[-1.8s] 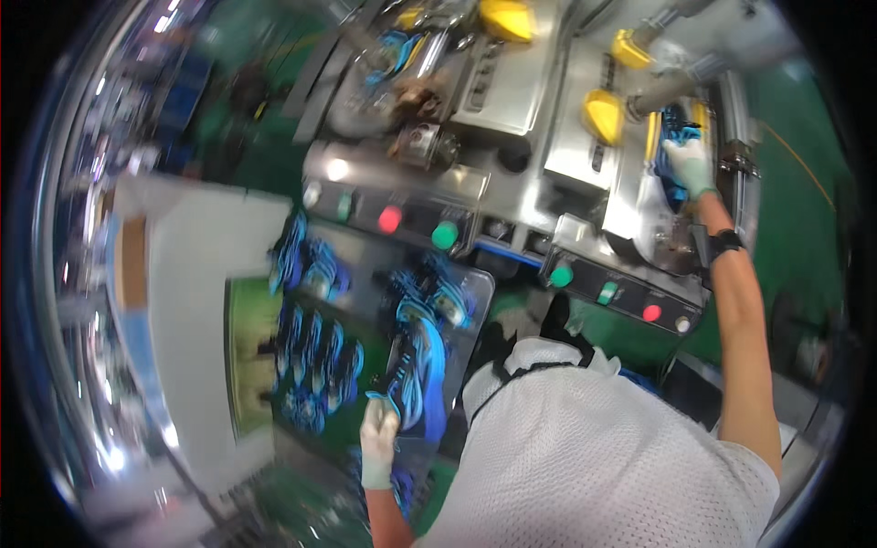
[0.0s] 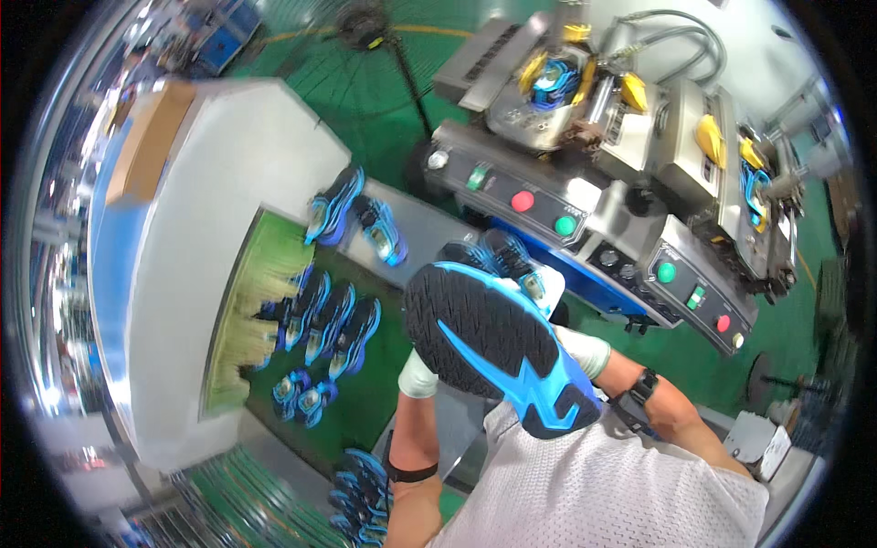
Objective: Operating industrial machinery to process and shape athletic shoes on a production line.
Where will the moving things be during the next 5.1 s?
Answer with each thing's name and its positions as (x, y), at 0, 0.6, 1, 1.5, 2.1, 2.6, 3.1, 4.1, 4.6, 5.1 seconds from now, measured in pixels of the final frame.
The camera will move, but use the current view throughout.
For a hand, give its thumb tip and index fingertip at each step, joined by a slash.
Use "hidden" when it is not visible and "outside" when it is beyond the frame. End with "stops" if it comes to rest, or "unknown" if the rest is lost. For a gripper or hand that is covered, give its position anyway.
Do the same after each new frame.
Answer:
black and blue athletic shoe: hidden (465, 365) (465, 365) (465, 365) (465, 365) (465, 365) (455, 357) (692, 531) (700, 546) hidden
black and blue athletic shoe: (554, 82) (544, 96) (548, 68) (417, 260) (437, 372) (447, 373) (420, 402) (727, 477) (742, 489) hidden
black and blue athletic shoe: (496, 349) (691, 256) (681, 209) (544, 80) (573, 79) (541, 59) stops
left hand: (475, 336)/(481, 296) (554, 82)/(528, 60) (549, 60)/(526, 40) (411, 276)/(381, 271) (463, 379)/(429, 396) (474, 384)/(437, 385) (432, 408)/(418, 403) (710, 487)/(734, 464) (732, 493)/(748, 476) (409, 377)/(410, 373)
right hand: (543, 326)/(514, 323) (690, 290)/(670, 259) (694, 256)/(679, 228) (553, 71)/(551, 71) (551, 56)/(552, 64) (554, 247)/(539, 208) (472, 364)/(481, 327) (681, 538)/(685, 545) (714, 541)/outside (625, 389)/(632, 367)

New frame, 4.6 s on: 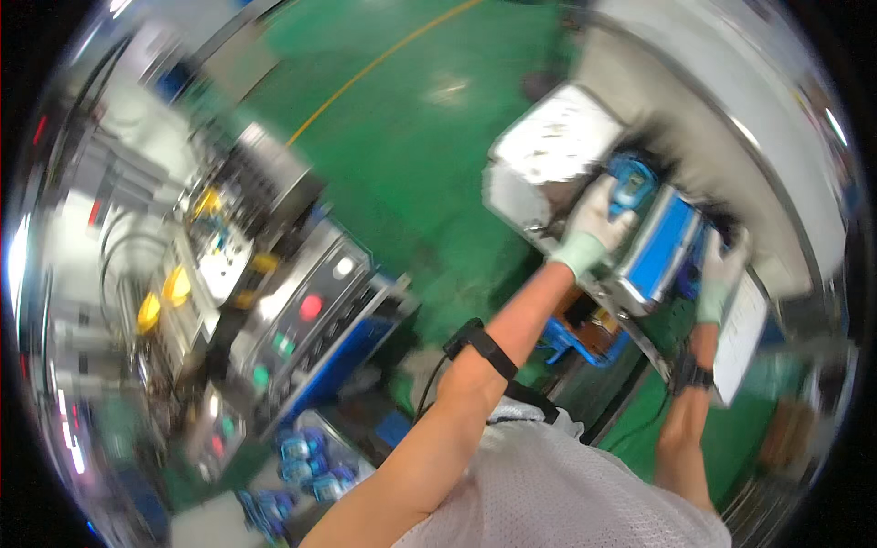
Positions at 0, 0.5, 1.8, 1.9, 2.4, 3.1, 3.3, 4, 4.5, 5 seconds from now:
black and blue athletic shoe: (703, 258) hidden (716, 235) (716, 235) (716, 235) (716, 235) hidden hidden hidden hidden
black and blue athletic shoe: (214, 219) (214, 219) (214, 219) (214, 219) (214, 219) (248, 232) (259, 229) (232, 350) (378, 519) (378, 502)
black and blue athletic shoe: (628, 185) hidden (641, 160) (641, 160) (641, 160) (641, 160) (641, 160) (641, 160) hidden hidden
black and blue athletic shoe: outside outside (307, 506) (294, 495) (348, 295) (358, 285) (368, 288) (213, 241) (251, 211) (204, 321)
left hand: (620, 217)/(603, 181) (358, 525)/(359, 522) (299, 506)/(289, 503) (288, 494)/(275, 489) (206, 307)/(199, 296) (257, 234)/(233, 236) (263, 232)/(244, 230) (241, 395)/(239, 378) (396, 529)/(394, 538) (383, 478)/(397, 501)
right hand: (705, 233)/(733, 224) (416, 368)/(400, 351) (323, 509)/(308, 493) (312, 501)/(301, 479) (367, 311)/(362, 288) (375, 309)/(384, 281) (375, 316)/(386, 288) (248, 217)/(257, 213) (268, 194)/(280, 190) (331, 325)/(293, 318)

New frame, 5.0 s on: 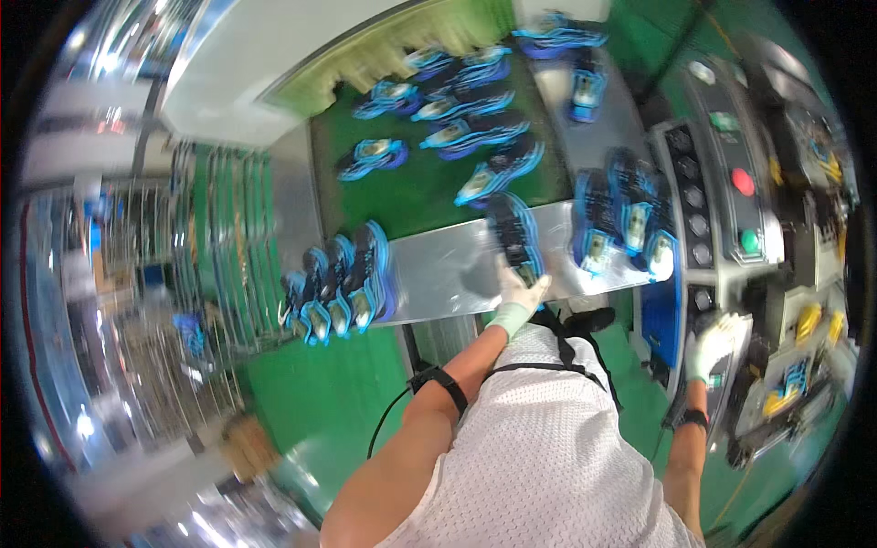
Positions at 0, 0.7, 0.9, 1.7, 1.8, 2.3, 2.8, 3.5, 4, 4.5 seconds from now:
black and blue athletic shoe: (515, 240) (512, 239) (491, 258) (402, 277) stops
black and blue athletic shoe: (500, 171) (500, 171) (500, 171) (500, 171) (500, 171) (500, 171) (500, 171) (500, 171) (504, 179) (568, 196)
left hand: (546, 279)/(501, 254) (536, 254)/(530, 241) (500, 266)/(495, 256) (367, 294)/(350, 282) (339, 302)/(330, 286) (330, 288)/(338, 276) (410, 321)/(403, 302) (456, 242)/(443, 216) (506, 183)/(497, 163) (624, 287)/(618, 248)
right hand: (694, 335)/(727, 313) (604, 316)/(624, 281) (626, 342)/(644, 320) (613, 317)/(626, 297) (606, 306)/(614, 288) (606, 331)/(620, 316) (534, 317)/(540, 264) (582, 323)/(605, 282) (592, 384)/(606, 382) (653, 374)/(635, 348)

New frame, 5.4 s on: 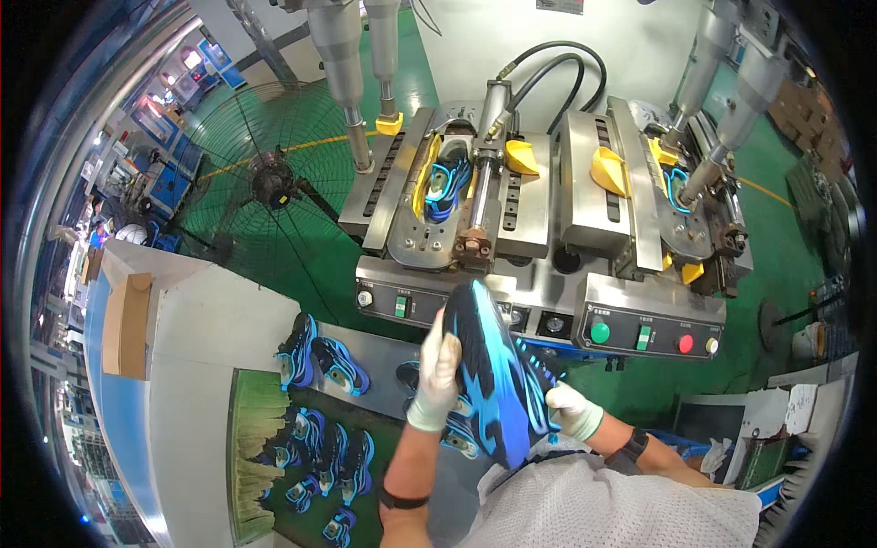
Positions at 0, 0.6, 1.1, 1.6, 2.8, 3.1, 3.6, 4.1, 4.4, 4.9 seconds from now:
black and blue athletic shoe: (445, 182) (446, 185) (377, 301) (427, 481) (415, 472) (407, 471) (648, 465) (783, 458) (789, 453) (789, 453)
black and blue athletic shoe: (496, 373) (606, 297) (468, 207) (450, 186) (426, 162) stops
black and blue athletic shoe: (452, 436) (452, 436) (452, 436) (452, 436) (442, 415) (452, 438) (665, 480) (740, 533) (770, 506) hidden
left hand: (445, 336)/(471, 302) (447, 189)/(424, 169) (375, 328)/(342, 317) (435, 489)/(413, 499) (433, 478)/(415, 475) (428, 482)/(407, 474) (620, 479)/(625, 448) (769, 468)/(783, 440) (753, 463)/(756, 447) (359, 509)/(356, 509)
right hand: (540, 397)/(510, 374) (630, 345)/(610, 304) (485, 204)/(474, 201) (441, 190)/(442, 187) (457, 426)/(450, 396) (461, 444)/(472, 412) (667, 493)/(681, 482) (748, 526)/(750, 539) unknown

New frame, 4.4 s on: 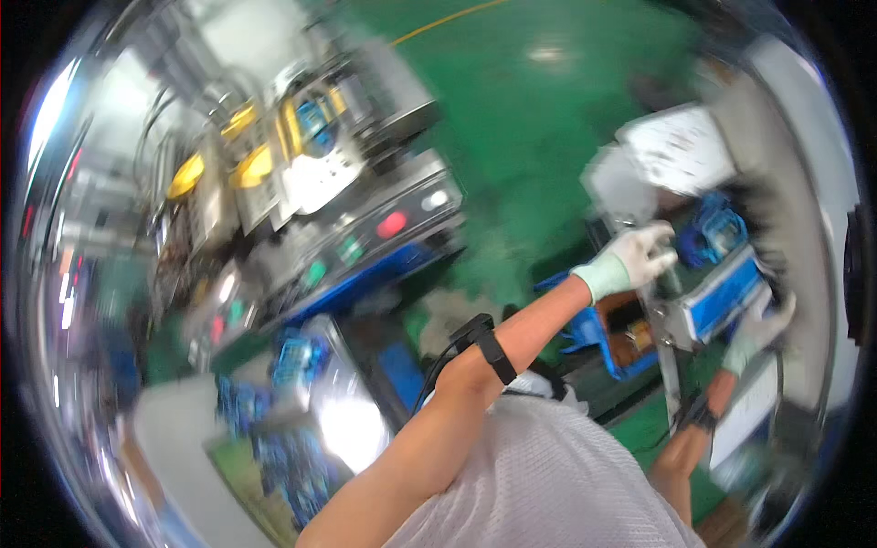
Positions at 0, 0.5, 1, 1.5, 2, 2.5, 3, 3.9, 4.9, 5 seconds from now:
black and blue athletic shoe: (315, 123) (315, 123) (315, 123) (315, 123) (315, 123) (332, 106) (296, 331) (318, 384) stops
black and blue athletic shoe: hidden (351, 511) (359, 506) (281, 453) (367, 230) (407, 182) (329, 104) (307, 89) stops
black and blue athletic shoe: (313, 452) (313, 452) (313, 452) (313, 452) (313, 452) (313, 452) (313, 452) (313, 452) (299, 415) (287, 376)
left hand: (668, 259)/(664, 233) (342, 483)/(345, 485) (355, 512)/(361, 514) (298, 445)/(295, 442) (279, 141)/(272, 136) (320, 110)/(312, 111) (277, 368)/(281, 352) (326, 415)/(319, 416) (233, 402)/(227, 385) (210, 369)/(212, 351)
right hand: (764, 290)/(784, 292) (452, 293)/(444, 266) (454, 310)/(452, 286) (321, 448)/(300, 432) (400, 259)/(409, 243) (436, 219)/(448, 204) (339, 99)/(353, 90) (362, 236)/(332, 209) (254, 368)/(263, 385) (246, 337)/(247, 345)

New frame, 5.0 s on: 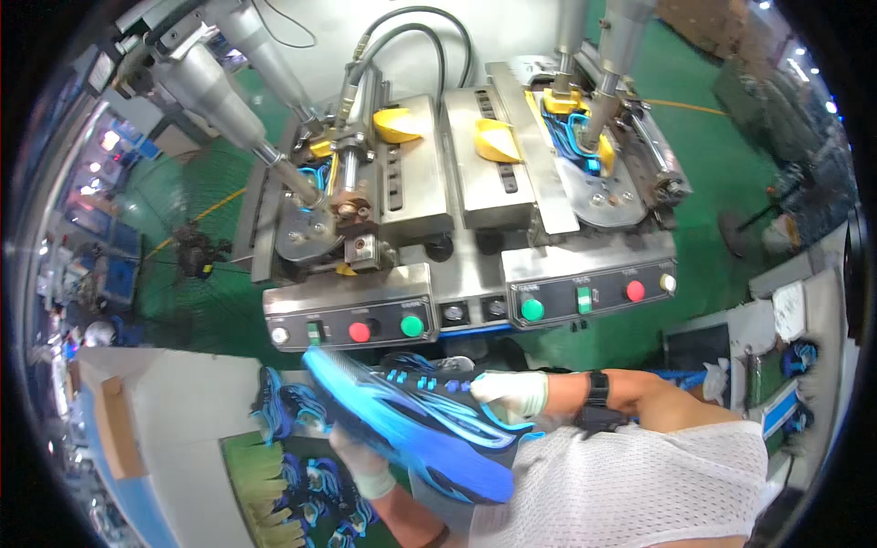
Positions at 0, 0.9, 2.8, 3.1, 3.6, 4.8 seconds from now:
black and blue athletic shoe: (314, 182) (314, 182) (275, 356) (353, 472) (407, 457) (339, 427)
black and blue athletic shoe: (415, 425) (498, 301) (336, 217) (361, 209) (359, 176) (297, 202)
left hand: (359, 409)/(360, 381) (380, 374)/(369, 360) (305, 401)/(299, 394) (381, 504)/(366, 503) (452, 454)/(425, 464) (96, 107)/(117, 91)
right hand: (469, 387)/(435, 392) (555, 305)/(514, 291) (344, 202)/(341, 202) (353, 198)/(357, 196) (352, 162)/(354, 161) (187, 160)/(196, 145)

